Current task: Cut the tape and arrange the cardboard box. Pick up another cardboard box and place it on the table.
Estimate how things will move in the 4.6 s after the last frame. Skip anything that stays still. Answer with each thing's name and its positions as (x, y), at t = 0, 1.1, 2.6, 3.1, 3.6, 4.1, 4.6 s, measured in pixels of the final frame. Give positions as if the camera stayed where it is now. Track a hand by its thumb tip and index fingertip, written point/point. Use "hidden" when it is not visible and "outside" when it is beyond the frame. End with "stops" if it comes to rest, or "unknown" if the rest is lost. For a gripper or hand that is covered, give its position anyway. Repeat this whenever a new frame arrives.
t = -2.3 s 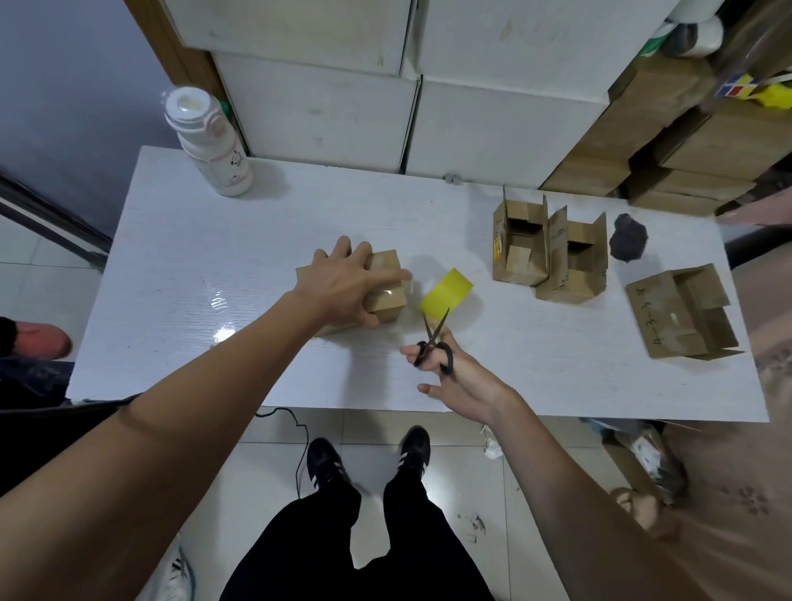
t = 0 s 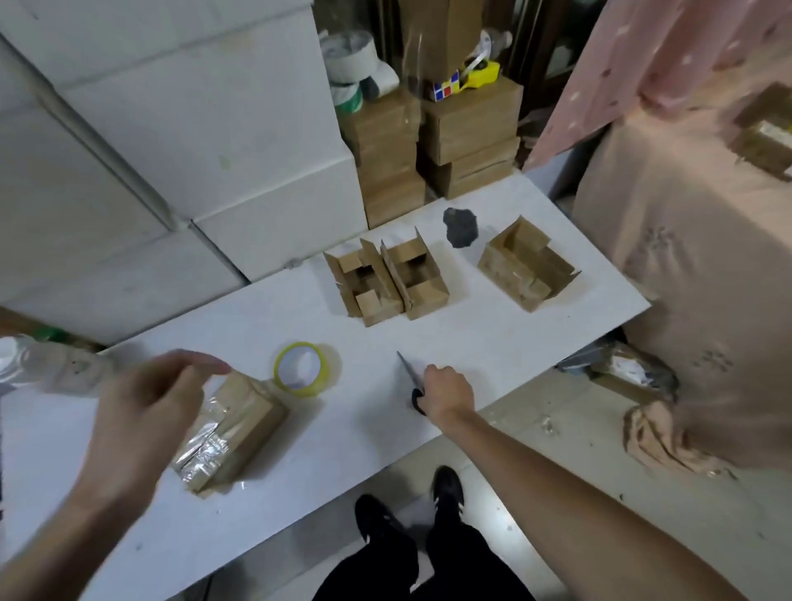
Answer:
taped cardboard box: (229, 432) (229, 432) (44, 512) outside stops
yellow tape roll: (302, 368) (302, 368) (302, 368) (302, 368) (284, 377) (170, 460) (179, 483)
open cardboard box: (527, 264) (526, 259) (242, 427) (222, 432) (181, 450) (46, 553) (46, 553)

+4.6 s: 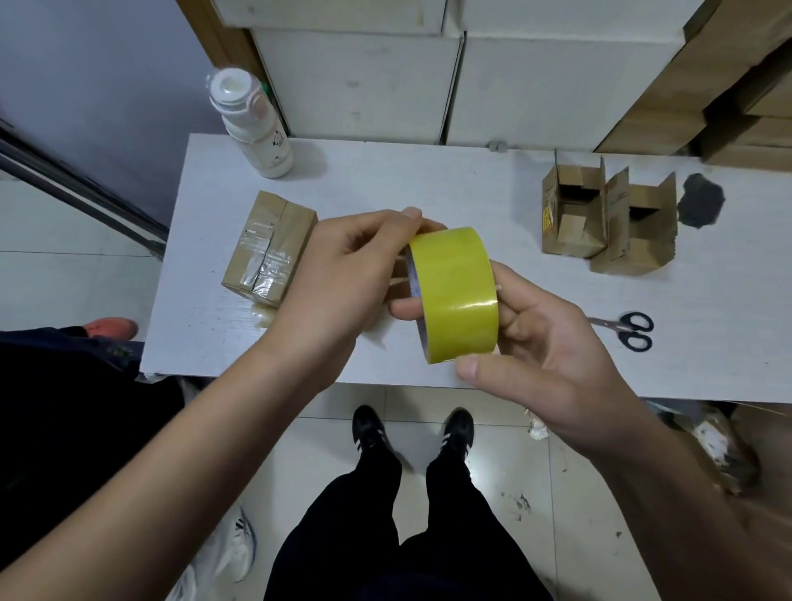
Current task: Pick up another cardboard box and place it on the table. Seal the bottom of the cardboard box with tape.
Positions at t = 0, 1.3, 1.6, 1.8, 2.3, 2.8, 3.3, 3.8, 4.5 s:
yellow tape roll: (453, 294) hidden (450, 460) (452, 420) (410, 357) (449, 358) (446, 371) (491, 373) (457, 361)

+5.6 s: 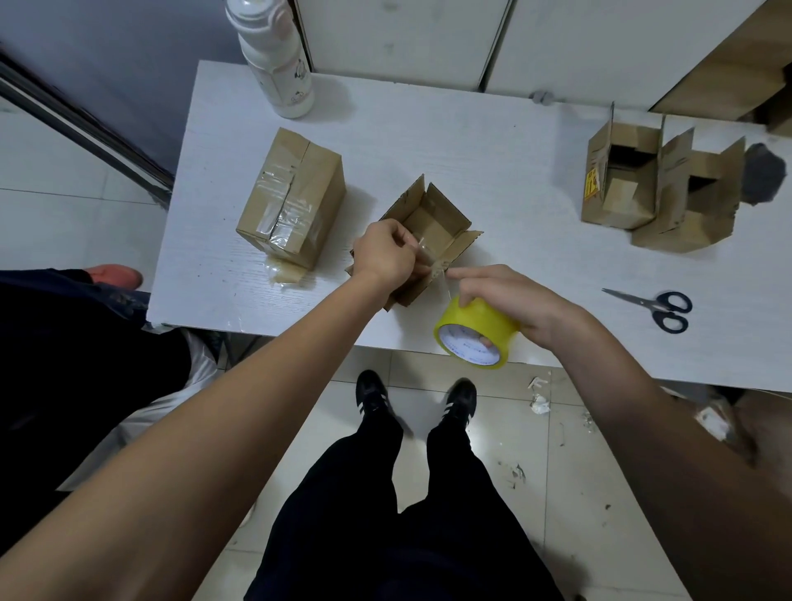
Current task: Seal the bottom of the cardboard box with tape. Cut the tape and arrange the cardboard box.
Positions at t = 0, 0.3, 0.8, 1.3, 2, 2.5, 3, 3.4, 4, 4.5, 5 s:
yellow tape roll: (475, 332) (477, 334) (488, 318) (474, 345) (465, 340) (456, 325) (511, 308) (536, 307) (566, 301) stops
open cardboard box: (423, 238) (419, 238) (420, 244) (423, 244) (430, 245) (417, 239) (422, 217) (430, 223) stops
left hand: (402, 246)/(412, 249) (405, 249)/(416, 254) (406, 249)/(416, 253) (403, 259)/(418, 262) (425, 268)/(422, 265) (418, 258)/(420, 253) (395, 222)/(404, 211) (408, 220)/(417, 213) (425, 223)/(406, 216) (411, 225)/(396, 231) (419, 224)/(397, 236)
right hand: (467, 303)/(461, 291) (476, 299)/(443, 266) (487, 272)/(463, 264) (462, 308)/(448, 307) (437, 296)/(436, 307) (437, 294)/(441, 275) (460, 270)/(480, 295) (490, 268)/(511, 287) (577, 273)/(578, 268) (665, 331)/(654, 298) (660, 336)/(673, 315)

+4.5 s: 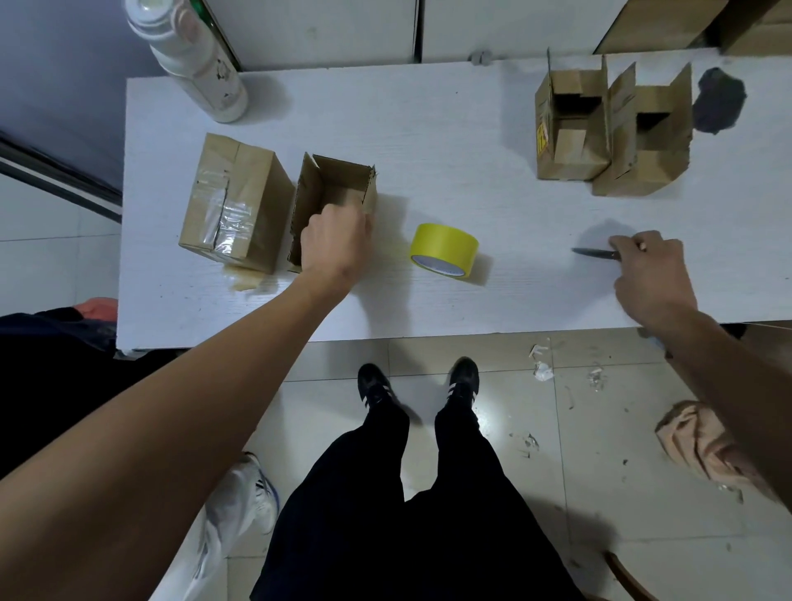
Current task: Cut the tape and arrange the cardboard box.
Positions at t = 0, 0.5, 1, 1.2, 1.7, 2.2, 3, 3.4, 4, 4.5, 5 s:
black-handled scissors: (615, 255) (626, 261) (628, 269) (619, 272) (446, 330) (385, 270) (388, 277) (405, 282) (418, 269) (416, 267) (446, 270)
left hand: (360, 211)/(347, 220) (367, 208)/(348, 224) (371, 207)/(353, 227) (372, 208)/(354, 228) (368, 223)/(359, 237) (364, 226)/(357, 243) (358, 229)/(356, 248) (340, 221)/(342, 226) (341, 234)/(345, 238) (351, 257)/(353, 224) (425, 230)/(424, 241)
right hand: (638, 278)/(624, 246) (634, 284)/(645, 260) (638, 296)/(652, 272) (624, 291)/(622, 281) (420, 375)/(425, 342) (371, 283)/(368, 282) (374, 307)/(365, 279) (398, 308)/(408, 241) (418, 291)/(404, 289) (421, 283)/(413, 283) (446, 278)/(429, 270)

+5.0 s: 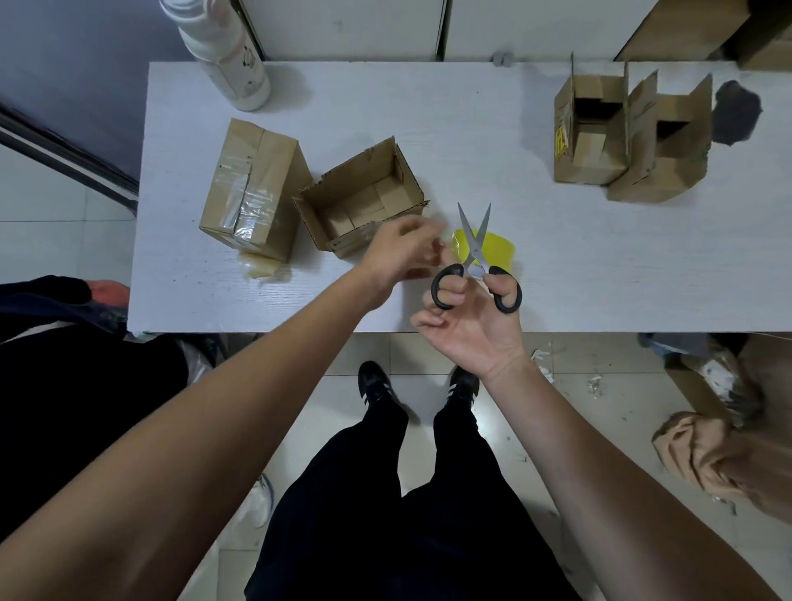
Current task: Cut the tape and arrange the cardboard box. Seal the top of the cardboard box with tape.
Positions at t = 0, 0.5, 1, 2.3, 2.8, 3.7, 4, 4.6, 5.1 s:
black-handled scissors: (475, 260) (470, 272) (623, 279) (567, 256) stops
yellow tape roll: (485, 252) (484, 250) (478, 244) (481, 255) (471, 229) (404, 208) (431, 233) (505, 159) (501, 180)
open cardboard box: (361, 198) (361, 198) (361, 198) (361, 198) (361, 198) (361, 198) (361, 198) (384, 227) (375, 243)
left hand: (445, 225)/(443, 236) (423, 243)/(436, 244) (454, 249)/(437, 240) (423, 259)/(431, 247) (410, 268)/(408, 244) (343, 227)/(347, 214) (341, 224)/(357, 223) (342, 190)/(363, 187) (377, 122)/(384, 123)
right hand: (469, 271)/(449, 264) (459, 298)/(439, 286) (615, 292)/(626, 308) (454, 276)/(470, 279) (453, 255)/(481, 250) (423, 207)/(425, 171) (443, 238)/(418, 251) (485, 161)/(515, 183) (479, 179)/(503, 191)

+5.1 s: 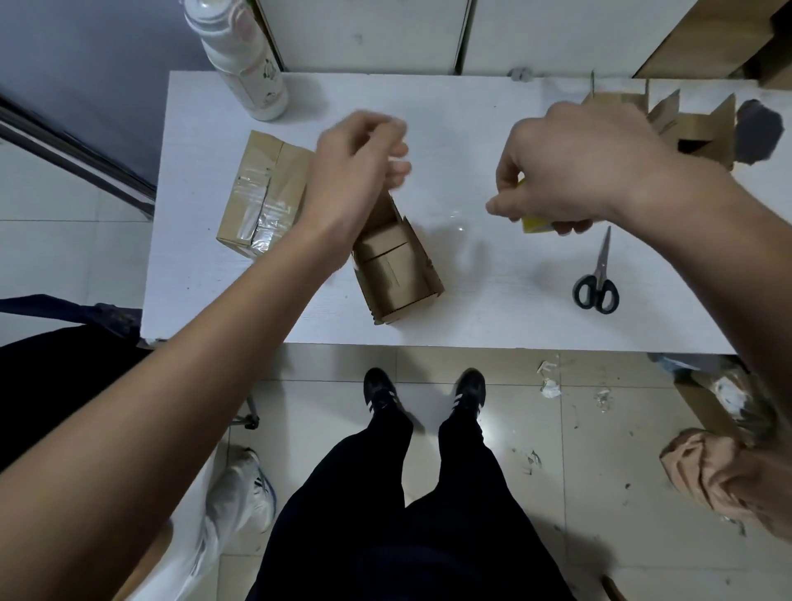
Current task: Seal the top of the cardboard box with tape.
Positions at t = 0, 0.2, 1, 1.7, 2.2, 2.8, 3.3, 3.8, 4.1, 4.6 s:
yellow tape roll: (540, 216) (506, 196) (491, 209) (517, 181) (490, 176) (470, 201) (483, 238) (440, 228) (436, 228) (447, 234)
open cardboard box: (394, 263) (394, 263) (394, 263) (394, 263) (393, 251) (394, 252) (386, 252) (384, 247) (377, 248) (364, 231)
left hand: (401, 141)/(407, 141) (419, 207)/(412, 210) (362, 220)/(358, 210) (350, 233)/(372, 239) (376, 228)/(379, 226) (384, 227)/(380, 226) (394, 233)/(395, 232) (397, 202)/(398, 240) (393, 229)/(390, 246) (401, 207)/(386, 224)
right hand: (502, 200)/(526, 213) (465, 186)/(495, 197) (410, 206)/(445, 199) (446, 191)/(477, 167) (427, 179)/(445, 141) (435, 189)/(447, 159) (440, 225)/(456, 217) (423, 228)/(436, 220) (411, 228)/(426, 220) (420, 234)/(426, 226)

